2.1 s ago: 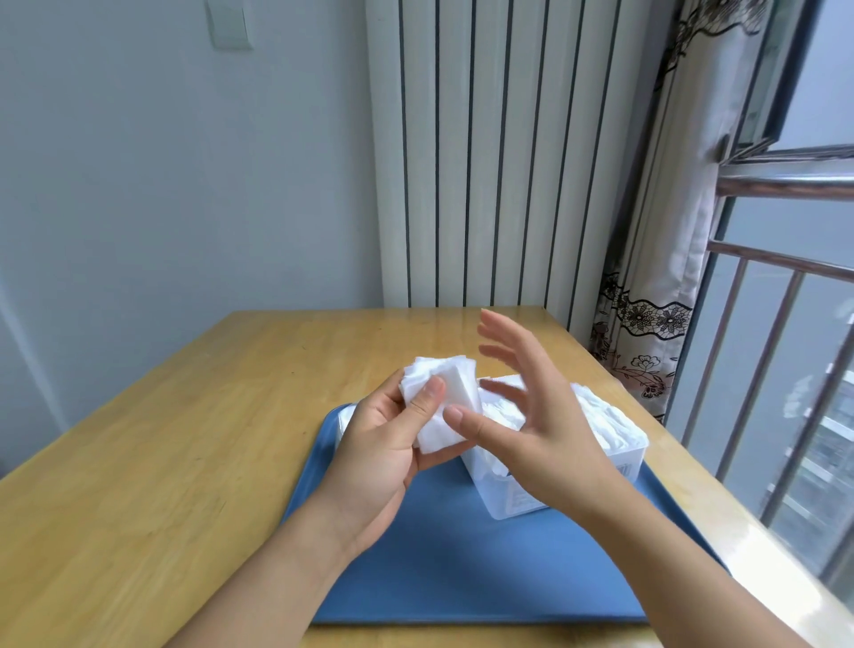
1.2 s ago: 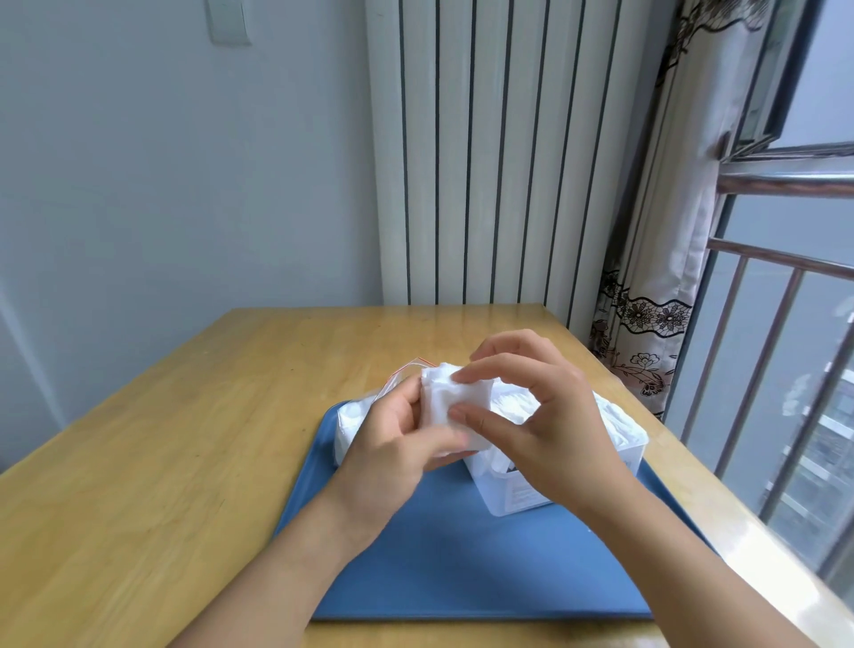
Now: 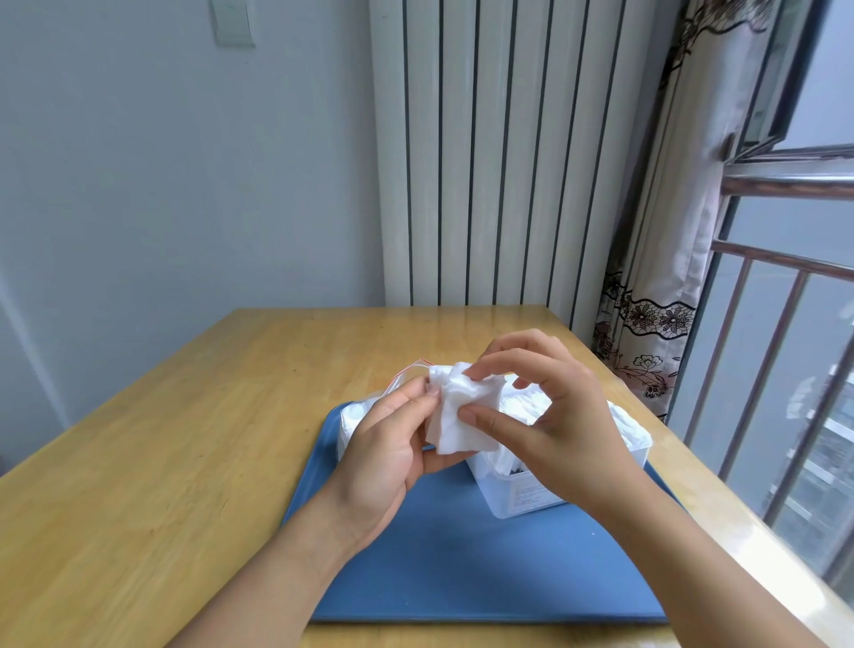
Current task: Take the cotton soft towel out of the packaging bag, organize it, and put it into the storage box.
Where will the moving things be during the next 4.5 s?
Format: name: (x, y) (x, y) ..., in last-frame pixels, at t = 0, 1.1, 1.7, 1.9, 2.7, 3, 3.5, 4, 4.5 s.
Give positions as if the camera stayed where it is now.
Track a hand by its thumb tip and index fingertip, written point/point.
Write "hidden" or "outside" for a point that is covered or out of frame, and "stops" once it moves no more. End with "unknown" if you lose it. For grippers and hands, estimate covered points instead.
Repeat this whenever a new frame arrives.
white cotton towel stack: (464, 409) (465, 418) (470, 415) (474, 418) (485, 424) (537, 414) (525, 451) hidden hidden
left hand: (434, 388)/(476, 379) (432, 387)/(464, 378) (443, 387)/(474, 387) (447, 392)/(485, 395) (492, 433)/(451, 367) (521, 486)/(511, 431) (529, 505)/(514, 481) (508, 493)/(498, 472) (364, 383)/(368, 338)
right hand: (464, 412)/(469, 383) (469, 418)/(476, 404) (468, 420)/(475, 354) (469, 426)/(481, 357) (476, 427)/(476, 416) (524, 403)/(558, 412) (518, 463)/(571, 445) (484, 415)/(517, 479) (498, 365)/(486, 397)

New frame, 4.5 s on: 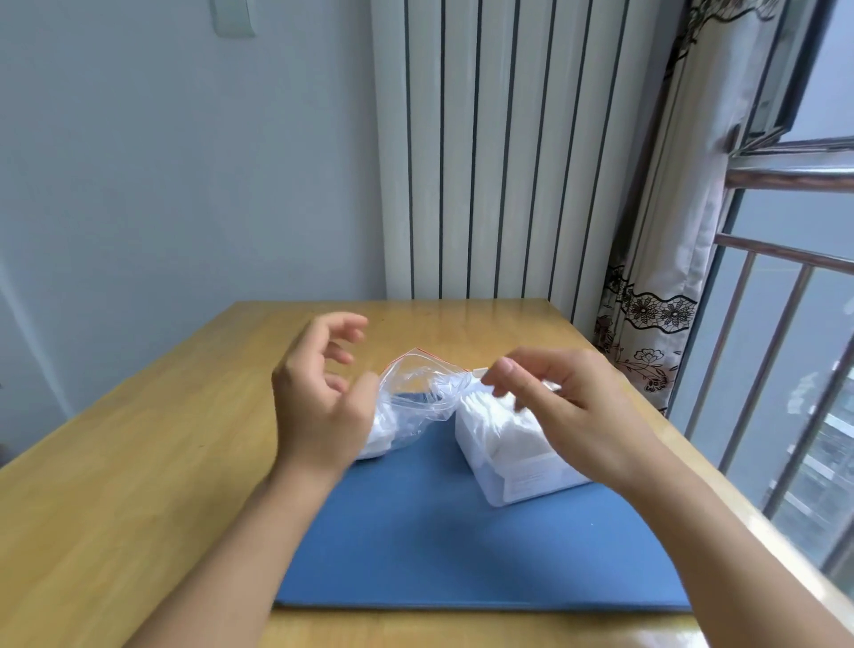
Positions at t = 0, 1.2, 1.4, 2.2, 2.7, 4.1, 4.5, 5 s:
white cotton towel stack: (379, 430) (449, 417) (451, 410) (475, 375) (511, 343) (463, 397) (531, 394) (507, 428)
clear plastic zip bag: (410, 399) (464, 412) (469, 406) (441, 383) (399, 422) (371, 412) stops
left hand: (364, 373)/(368, 329) (433, 390)/(443, 379) (415, 371)/(439, 376) (382, 362)/(392, 367) (338, 390)/(341, 399) (485, 422)/(434, 330) (507, 460)/(479, 391) (514, 480)/(496, 461)
right hand: (498, 356)/(486, 388) (445, 426)/(442, 407) (450, 418)/(450, 403) (472, 376)/(471, 364) (504, 350)/(527, 340) (446, 400)/(453, 383) (512, 380)/(527, 405) (488, 445)/(542, 436)

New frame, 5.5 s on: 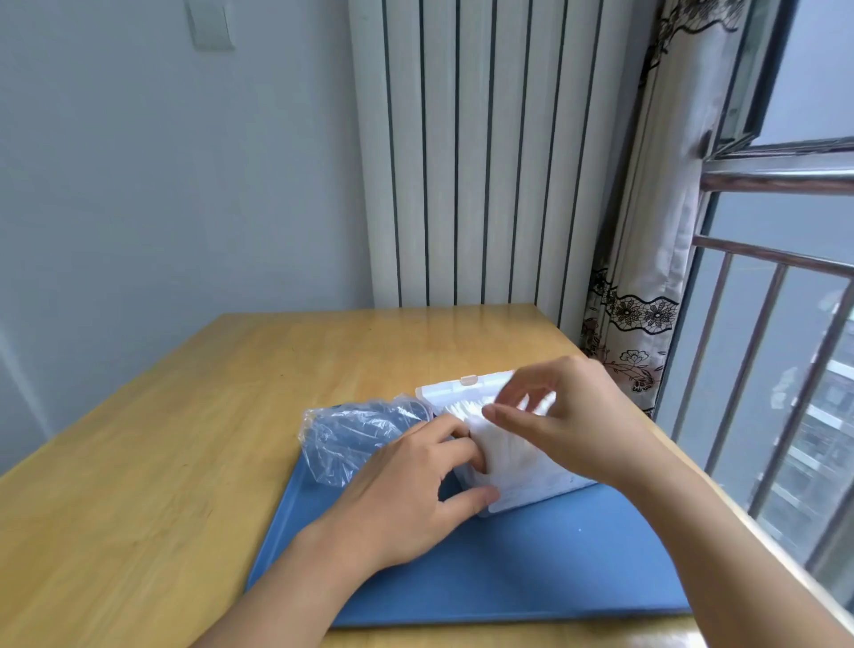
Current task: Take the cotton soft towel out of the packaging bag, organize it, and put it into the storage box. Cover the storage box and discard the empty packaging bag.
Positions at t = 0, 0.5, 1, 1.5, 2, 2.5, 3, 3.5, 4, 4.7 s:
clear plastic zip bag: (358, 438) (358, 438) (358, 438) (358, 438) (358, 438) (358, 438) (358, 438) (358, 438) (358, 438) (537, 401)
white plastic storage box with hinged lid: (530, 453) (510, 454) (505, 453) (516, 449) (516, 449) (514, 454) (515, 456) (506, 452) (492, 435) (526, 458)
left hand: (502, 489)/(486, 472) (485, 476)/(471, 472) (469, 478)/(442, 477) (526, 485)/(510, 391) (524, 481)/(502, 396) (452, 409)/(410, 374) (457, 404)/(473, 389) (467, 431)/(485, 401) (435, 400)/(422, 350) (521, 429)/(519, 399)
right hand: (483, 407)/(499, 418) (480, 458)/(466, 471) (482, 447)/(451, 455) (519, 401)/(532, 369) (515, 370)/(515, 368) (567, 403)/(551, 399) (510, 417)/(506, 401) (486, 412)/(483, 398) (471, 388)/(462, 393) (494, 393)/(483, 359)

